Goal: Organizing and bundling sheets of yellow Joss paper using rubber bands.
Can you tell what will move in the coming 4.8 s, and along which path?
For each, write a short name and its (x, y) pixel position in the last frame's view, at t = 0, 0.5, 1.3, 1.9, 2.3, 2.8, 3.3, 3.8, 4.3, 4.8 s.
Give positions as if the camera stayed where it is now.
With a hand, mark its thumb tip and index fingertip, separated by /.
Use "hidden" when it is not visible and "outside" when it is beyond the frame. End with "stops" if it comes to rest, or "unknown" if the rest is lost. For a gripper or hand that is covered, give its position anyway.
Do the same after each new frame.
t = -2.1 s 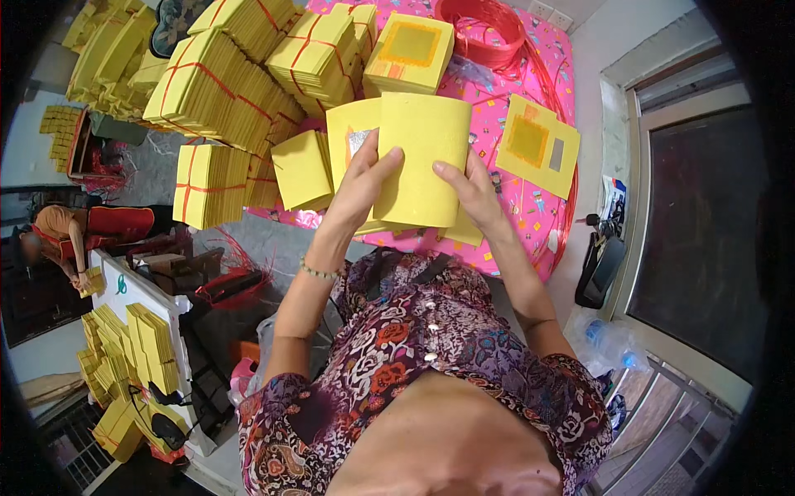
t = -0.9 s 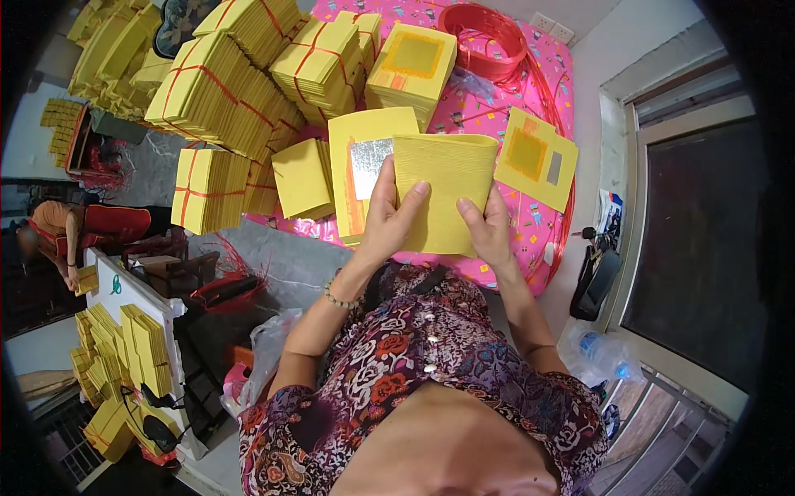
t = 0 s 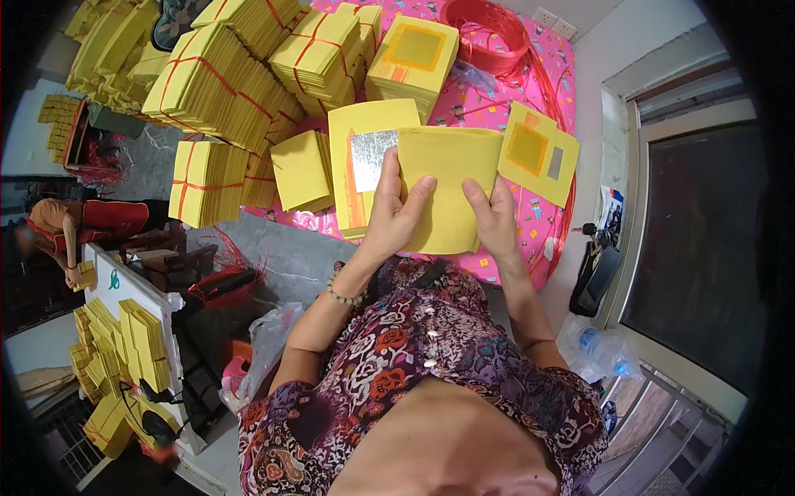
yellow joss paper sheaf: (447, 188) (438, 176) (446, 189) (457, 210) (473, 219) (495, 229) (466, 236) (456, 208) (473, 199) (473, 199)
left hand: (432, 178)/(422, 146) (426, 153)/(417, 127) (430, 170)/(424, 145) (438, 188)/(434, 160) (455, 192)/(455, 170) (478, 210)/(477, 195) (451, 222)/(448, 210) (438, 194)/(432, 179) (506, 207)/(513, 187) (582, 239)/(586, 232)
right hand: (468, 181)/(462, 157) (456, 156)/(444, 144) (470, 154)/(456, 146) (490, 176)/(475, 170) (491, 203)/(481, 194) (494, 244)/(484, 238) (487, 237)/(480, 234) (477, 202)/(480, 199) (584, 277)/(600, 276) (578, 266)/(598, 267)

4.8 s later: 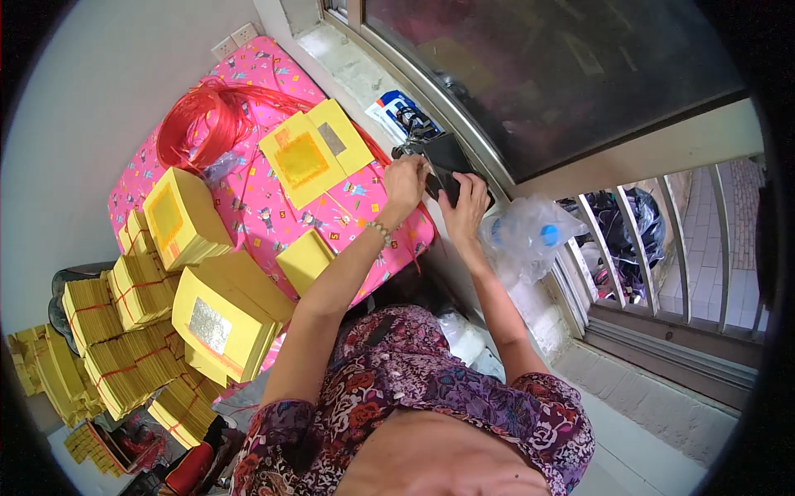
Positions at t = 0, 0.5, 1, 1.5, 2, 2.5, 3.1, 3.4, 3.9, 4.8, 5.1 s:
small crumpled beige wrapper: (426, 164) (363, 197) (275, 254) (235, 296) (254, 280) (177, 439) hidden hidden hidden (371, 203) (419, 198)
left hand: (424, 170)/(421, 161) (353, 197)/(350, 200) (274, 252)/(275, 250) (230, 289)/(232, 273) (241, 287)/(251, 269) (193, 408)/(151, 385) outside outside outside (361, 209)/(359, 204) (408, 197)/(408, 193)
right hand: (445, 192)/(459, 173) (428, 193)/(435, 177) (303, 248)/(298, 241) (269, 265)/(264, 258) (288, 245)/(288, 245) (264, 373)/(241, 366) outside outside outside (420, 198)/(426, 182) (447, 189)/(459, 169)

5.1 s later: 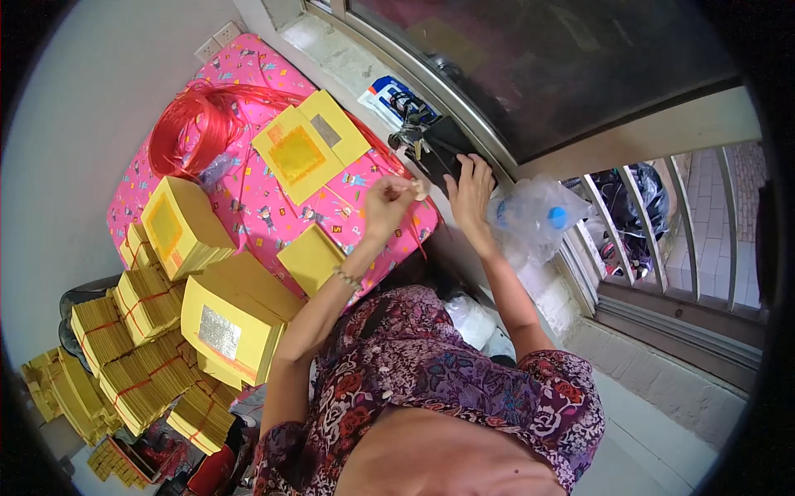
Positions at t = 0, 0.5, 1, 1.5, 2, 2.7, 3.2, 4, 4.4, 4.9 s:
small crumpled beige wrapper: (420, 190) (450, 173) (450, 174) hidden hidden hidden hidden hidden hidden hidden
left hand: (409, 189)/(409, 185) (443, 166)/(443, 162) (421, 194)/(420, 175) (286, 313)/(281, 303) (260, 369)/(240, 370) (268, 361)/(236, 366) (268, 368)/(244, 365) (262, 373)/(250, 370) stops
right hand: (450, 177)/(461, 156) (462, 173)/(467, 157) (447, 179)/(449, 159) (286, 290)/(271, 289) (255, 329)/(239, 323) (189, 287)/(187, 278) (198, 303)/(187, 296) (273, 326)/(260, 319) (261, 325)/(261, 318) (256, 318)/(261, 312)

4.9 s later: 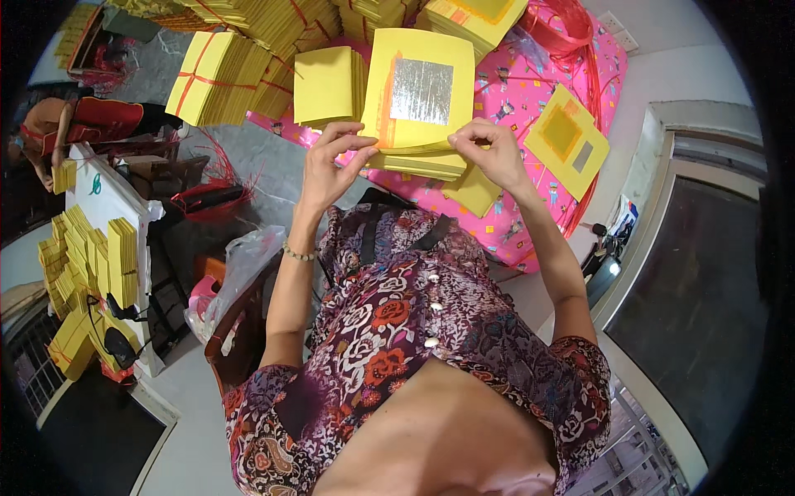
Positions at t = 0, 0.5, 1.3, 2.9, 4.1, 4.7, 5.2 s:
yellow joss paper sheaf: (420, 91) (419, 90) (422, 52) (452, 113) (477, 128) (485, 136) (491, 143)
left hand: (371, 151)/(370, 141) (372, 148)/(369, 140) (378, 102)/(397, 82) (432, 104)/(429, 90) (461, 119)/(458, 87) (470, 135)/(463, 98) (475, 141)/(466, 100)
right hand: (454, 140)/(456, 142) (455, 139)/(457, 143) (483, 88)/(484, 68) (484, 95)/(467, 81) (485, 139)/(490, 104) (498, 145)/(495, 116) (504, 148)/(500, 121)

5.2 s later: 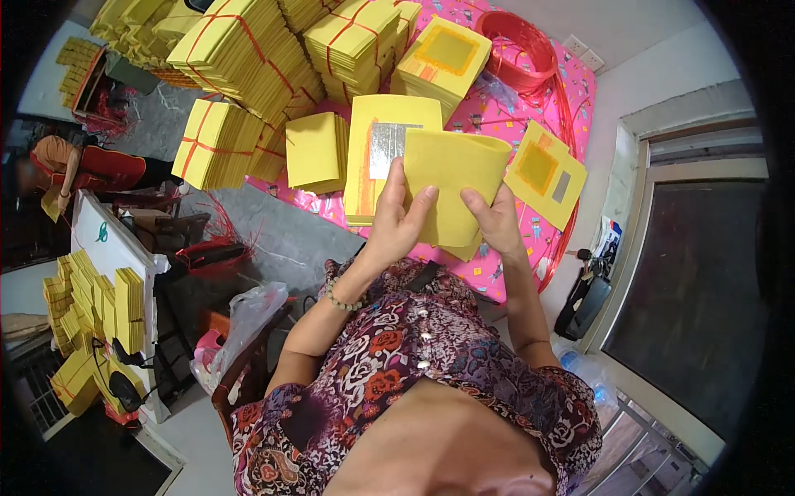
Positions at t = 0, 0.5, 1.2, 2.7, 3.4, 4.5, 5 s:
yellow joss paper sheaf: (452, 188) (444, 183) (445, 182) (448, 213) (501, 207) (459, 224) (455, 225)
left hand: (435, 189)/(426, 153) (433, 165)/(432, 145) (435, 165)/(432, 146) (433, 197)/(430, 166) (489, 195)/(491, 176) (450, 216)/(441, 199) (443, 218)/(427, 199)
right hand: (464, 191)/(461, 167) (460, 167)/(452, 154) (463, 164)/(450, 157) (464, 216)/(451, 213) (507, 237)/(497, 233) (473, 222)/(477, 229) (466, 223)/(470, 230)

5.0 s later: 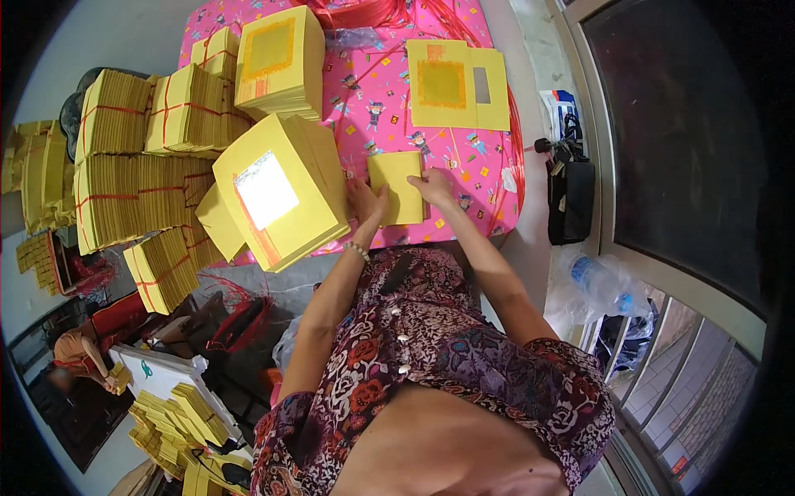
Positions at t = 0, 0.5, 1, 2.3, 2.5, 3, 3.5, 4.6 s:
yellow joss paper sheaf: (397, 188) (397, 188) (400, 187) (393, 212) stops
yellow joss paper sheaf: (265, 191) (265, 191) (265, 191) (265, 191) (269, 192) (267, 193) (263, 192) (296, 199)
left hand: (385, 187)/(362, 179) (390, 186)/(367, 176) (390, 188)/(372, 177) (293, 254)/(265, 241) (292, 253)/(266, 239) (293, 248)/(267, 240) (295, 236)/(273, 220) (285, 219)/(246, 205)
right hand: (408, 179)/(418, 181) (412, 177)/(424, 175) (408, 177)/(425, 171) (339, 215)/(333, 201) (337, 212)/(337, 203) (334, 207)/(336, 200) (330, 202)/(329, 196) (317, 218)/(301, 172)

